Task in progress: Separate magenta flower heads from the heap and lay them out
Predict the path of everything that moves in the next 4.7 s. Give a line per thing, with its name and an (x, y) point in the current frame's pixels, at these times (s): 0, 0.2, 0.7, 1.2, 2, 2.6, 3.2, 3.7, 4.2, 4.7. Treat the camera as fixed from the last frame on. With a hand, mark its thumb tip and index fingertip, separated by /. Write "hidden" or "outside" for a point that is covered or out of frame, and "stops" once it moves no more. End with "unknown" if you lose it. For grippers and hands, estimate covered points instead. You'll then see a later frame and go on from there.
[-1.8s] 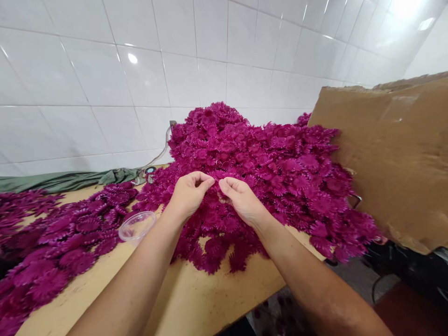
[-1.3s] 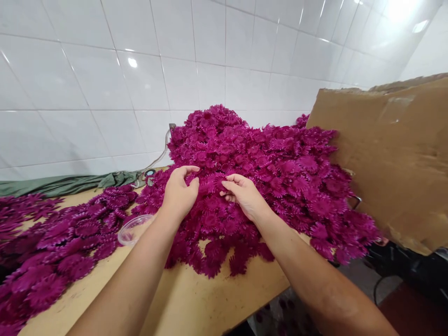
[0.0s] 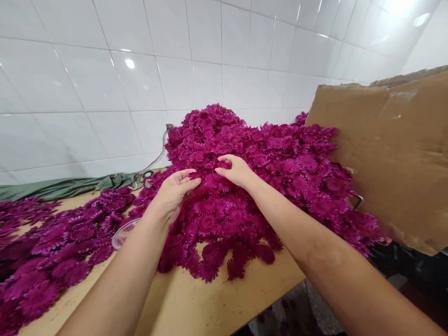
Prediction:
stack of magenta flower heads: (194, 180) (194, 180) (198, 184) (184, 183) (182, 184) (213, 174) hidden hidden hidden hidden
magenta flower head: hidden hidden hidden hidden hidden hidden (130, 212) (122, 215) (94, 208) (121, 225)
left hand: (205, 181)/(197, 172) (205, 179)/(198, 178) (204, 171)/(198, 188) (196, 180)/(191, 182) (188, 169)/(185, 183) (216, 174)/(214, 170) (127, 216)/(134, 210) (121, 219)/(123, 211) (97, 204)/(92, 223) (111, 219)/(111, 218)
right hand: (216, 170)/(217, 163) (212, 162)/(212, 160) (196, 185)/(198, 185) (230, 159)/(229, 157) (218, 164)/(219, 168) (235, 165)/(235, 163) unknown

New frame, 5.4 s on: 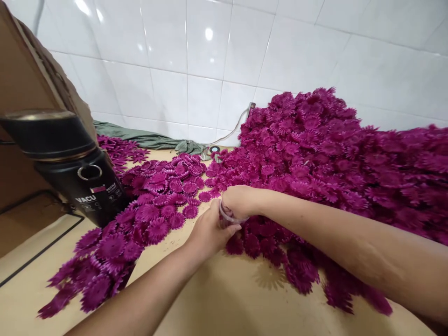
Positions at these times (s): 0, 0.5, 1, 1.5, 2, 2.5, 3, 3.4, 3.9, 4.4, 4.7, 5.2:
magenta flower head: (235, 192) (239, 190) (271, 171) hidden hidden hidden hidden hidden hidden hidden hidden hidden
stack of magenta flower heads: hidden hidden hidden hidden hidden (235, 227) (283, 189) (280, 198) (290, 203) (286, 203) (292, 202) (294, 204)
right hand: (236, 218)/(236, 220) (237, 194)/(232, 195) (271, 165)/(274, 177) (280, 160)/(287, 176) (279, 191)/(274, 194) (243, 231)/(237, 222) (285, 183)/(291, 198) (286, 190)/(290, 198) (300, 186)/(307, 193) (289, 190)/(289, 191) (289, 204)/(293, 203) (318, 163)/(314, 149)

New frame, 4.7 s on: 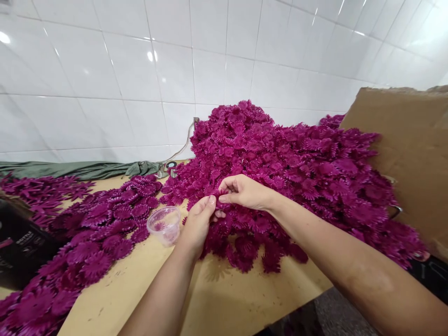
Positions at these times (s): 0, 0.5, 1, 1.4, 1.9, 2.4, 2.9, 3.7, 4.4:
left hand: (221, 197)/(217, 209) (225, 200)/(218, 206) (216, 193)/(213, 209) (218, 196)/(209, 211) (216, 193)/(212, 208) (218, 196)/(211, 208) (222, 197)/(212, 209) (213, 191)/(212, 206) (214, 194)/(209, 205)
right hand: (215, 200)/(218, 199) (240, 161)/(237, 151) (213, 202)/(213, 199) (236, 165)/(229, 161) (216, 192)/(217, 195) (225, 175)/(221, 173) (225, 180)/(221, 184) (211, 203)/(212, 201) (233, 151)/(237, 164)

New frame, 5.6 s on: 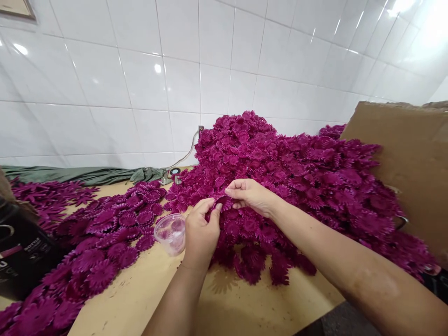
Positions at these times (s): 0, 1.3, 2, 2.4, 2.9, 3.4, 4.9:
left hand: (220, 204)/(222, 203) (231, 206)/(226, 209) (228, 204)/(220, 214) (217, 198)/(218, 217) (221, 203)/(214, 216) (222, 205)/(220, 213) (225, 202)/(218, 212)
right hand: (222, 190)/(229, 191) (247, 172)/(241, 164) (236, 181)/(230, 181) (218, 207)/(217, 206) (217, 197)/(223, 206) (220, 197)/(228, 202) (242, 184)/(240, 183)

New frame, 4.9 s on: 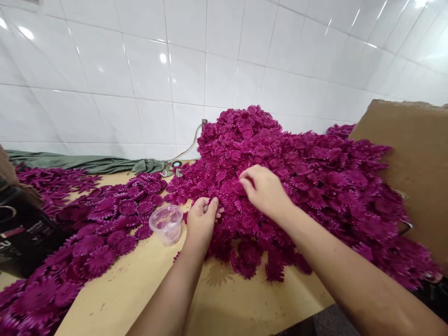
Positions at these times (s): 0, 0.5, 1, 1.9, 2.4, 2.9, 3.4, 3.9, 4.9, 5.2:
stack of magenta flower heads: (216, 203) (220, 202) (215, 206) (222, 203) (209, 198) (225, 205) (232, 223) (239, 212) (235, 217) (241, 230)
left hand: (223, 197)/(216, 207) (225, 197)/(217, 207) (225, 200)/(217, 208) (228, 197)/(221, 207) (215, 196)/(212, 206) (233, 201)/(222, 220) (242, 217)/(233, 228) (248, 207)/(236, 224) (246, 211)/(238, 227) (253, 226)/(241, 236)
right hand: (241, 180)/(240, 179) (225, 194)/(236, 203) (227, 185)/(243, 198) (234, 182)/(238, 191) (241, 156)/(239, 163) (229, 196)/(235, 201) (264, 172)/(259, 173) (237, 219)/(241, 219) (236, 226)/(237, 225) (265, 182)/(259, 181)

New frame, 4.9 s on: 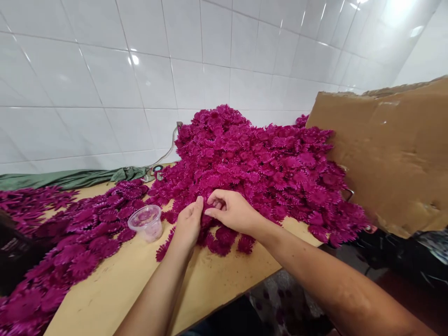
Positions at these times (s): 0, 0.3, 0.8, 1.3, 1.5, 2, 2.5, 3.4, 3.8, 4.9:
stack of magenta flower heads: (204, 205) (208, 214) (197, 206) (194, 206) (181, 209) (191, 209) (185, 215) (191, 215) (198, 215) (202, 217)
left hand: (210, 198)/(208, 214) (217, 209)/(209, 220) (202, 198)/(200, 215) (202, 205)/(194, 215) (194, 208)/(188, 213) (195, 203)/(192, 218) (197, 211)/(191, 219) (203, 212)/(195, 220) (204, 205)/(198, 224) (205, 213)/(197, 230)
right hand: (206, 212)/(207, 212) (232, 173)/(228, 173) (200, 211)/(201, 211) (223, 163)/(221, 169) (229, 165)/(230, 154) (192, 215)/(198, 213) (226, 174)/(225, 171) (225, 179)/(222, 170) (200, 217)/(202, 217) (203, 211)/(202, 214)

